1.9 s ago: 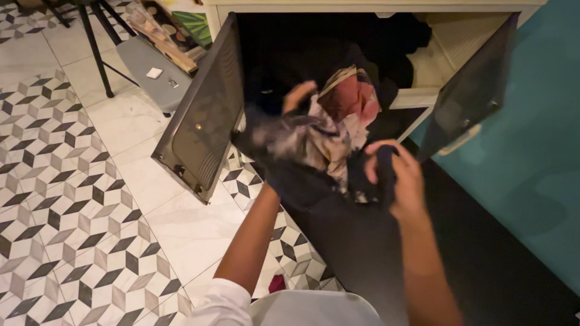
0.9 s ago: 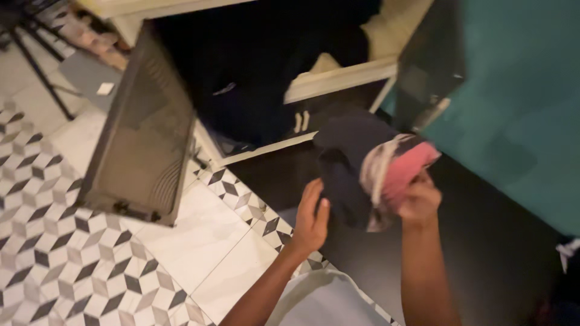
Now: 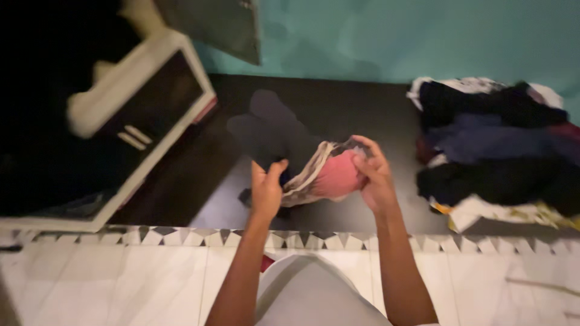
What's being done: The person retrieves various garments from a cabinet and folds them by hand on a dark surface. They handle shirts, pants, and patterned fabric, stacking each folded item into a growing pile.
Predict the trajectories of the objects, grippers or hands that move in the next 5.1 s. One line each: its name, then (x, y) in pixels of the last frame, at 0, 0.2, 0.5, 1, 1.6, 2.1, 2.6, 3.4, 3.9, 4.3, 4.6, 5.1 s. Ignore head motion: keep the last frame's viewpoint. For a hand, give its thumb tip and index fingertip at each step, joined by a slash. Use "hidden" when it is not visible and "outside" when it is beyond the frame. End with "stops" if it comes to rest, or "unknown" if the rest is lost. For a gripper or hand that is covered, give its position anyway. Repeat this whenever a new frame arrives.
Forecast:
black lion-print T-shirt: (304, 163) (324, 168) (375, 189) (414, 202) (534, 180) (542, 80) (542, 46) (423, 124) (415, 121) stops
left hand: (284, 160)/(277, 144) (355, 161)/(343, 139) (440, 197)/(441, 182) (514, 184)/(504, 160) (477, 143)/(486, 124) (532, 7)/outside outside (445, 109)/(438, 90) (449, 132)/(446, 114) (438, 145)/(433, 131) (428, 163)/(418, 154) (346, 231)/(342, 224)
right hand: (357, 161)/(357, 140) (384, 184)/(390, 152) (412, 210)/(438, 174) (505, 193)/(512, 178) outside unknown

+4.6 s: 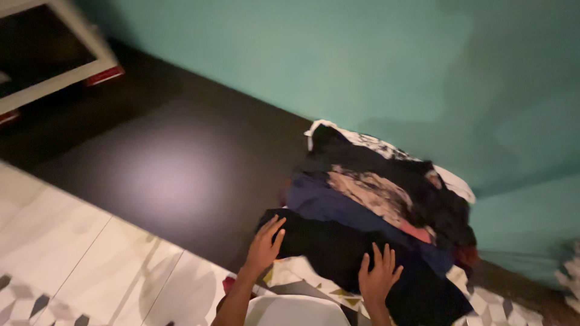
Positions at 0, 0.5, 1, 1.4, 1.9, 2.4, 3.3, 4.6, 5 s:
left hand: (282, 230)/(282, 217) (151, 260)/(158, 252) (42, 309)/(54, 299) outside outside outside outside outside outside
right hand: (366, 253)/(375, 242) (211, 248)/(210, 242) (129, 277)/(128, 278) (62, 226)/(64, 229) outside outside outside outside outside

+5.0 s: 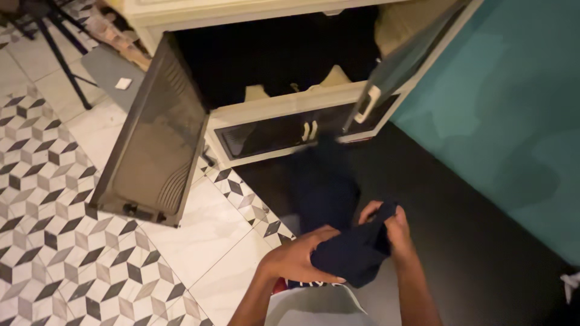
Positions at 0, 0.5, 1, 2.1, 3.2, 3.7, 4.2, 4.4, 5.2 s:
navy shirt with white lettering: (340, 222) (367, 246) (393, 267) outside outside outside outside outside (554, 289)
left hand: (338, 282)/(341, 245) (348, 237)/(360, 202) (427, 292)/(443, 251) outside outside outside outside outside outside
right hand: (382, 210)/(367, 223) (441, 237)/(437, 235) outside outside outside outside outside outside outside

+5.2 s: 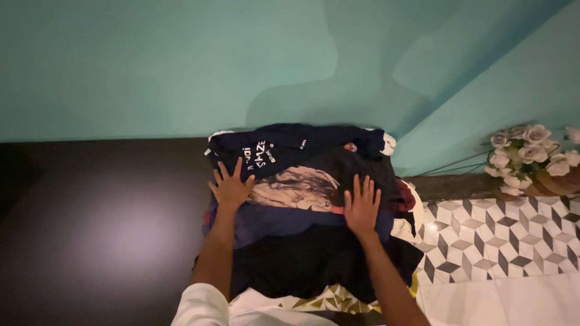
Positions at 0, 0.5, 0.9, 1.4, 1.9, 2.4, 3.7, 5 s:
left hand: (254, 178)/(239, 157) (261, 229)/(250, 211) (245, 260)/(238, 240) outside outside outside outside unknown
right hand: (347, 193)/(357, 176) (333, 233)/(343, 218) (331, 235)/(343, 218) (215, 295)/(216, 274) outside outside outside unknown

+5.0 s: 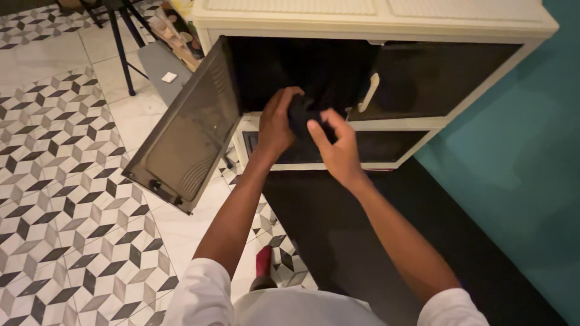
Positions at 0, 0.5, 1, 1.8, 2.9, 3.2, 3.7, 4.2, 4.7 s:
black buttoned polo shirt: (313, 109) (333, 142) (332, 171) (340, 181) (354, 200) (346, 209) (346, 241) (419, 278) outside
tinted cabinet door with white handle: (435, 80) (441, 81) (458, 99) (456, 114) stops
left hand: (297, 122)/(300, 89) (324, 166)/(341, 145) (332, 257)/(357, 246) (295, 193)/(271, 176) (363, 225)/(356, 198) (351, 246)/(356, 232) (323, 220)/(324, 208) (357, 254)/(351, 206) (439, 307)/(435, 301)
right hand: (310, 124)/(313, 128) (356, 125)/(339, 128) (352, 134)/(334, 137) (367, 214)/(368, 193) (362, 237)/(367, 216) (356, 235)/(352, 226) (383, 256)/(380, 245) (487, 296)/(491, 288) outside

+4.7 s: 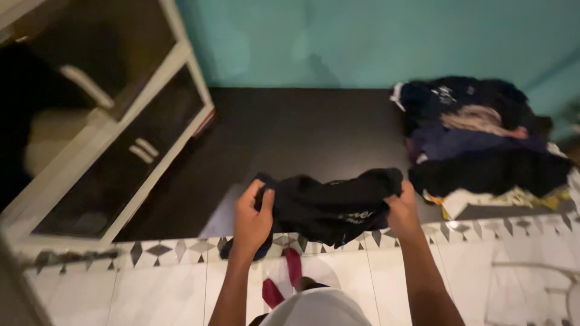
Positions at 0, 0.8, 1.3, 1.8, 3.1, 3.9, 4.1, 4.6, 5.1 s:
black buttoned polo shirt: (326, 206) (526, 204) outside outside outside (568, 130) (578, 117) (541, 130) (536, 133)
left hand: (270, 190)/(268, 188) (575, 224)/(564, 207) outside outside (468, 137)/(461, 136) (531, 111)/(527, 111) (521, 97)/(516, 95) (543, 141)/(526, 114) (532, 143)/(516, 118)
right hand: (384, 189)/(378, 179) (538, 213)/(552, 193) outside (546, 273)/(553, 255) outside outside outside (559, 137)/(569, 118) (558, 136)/(570, 120)

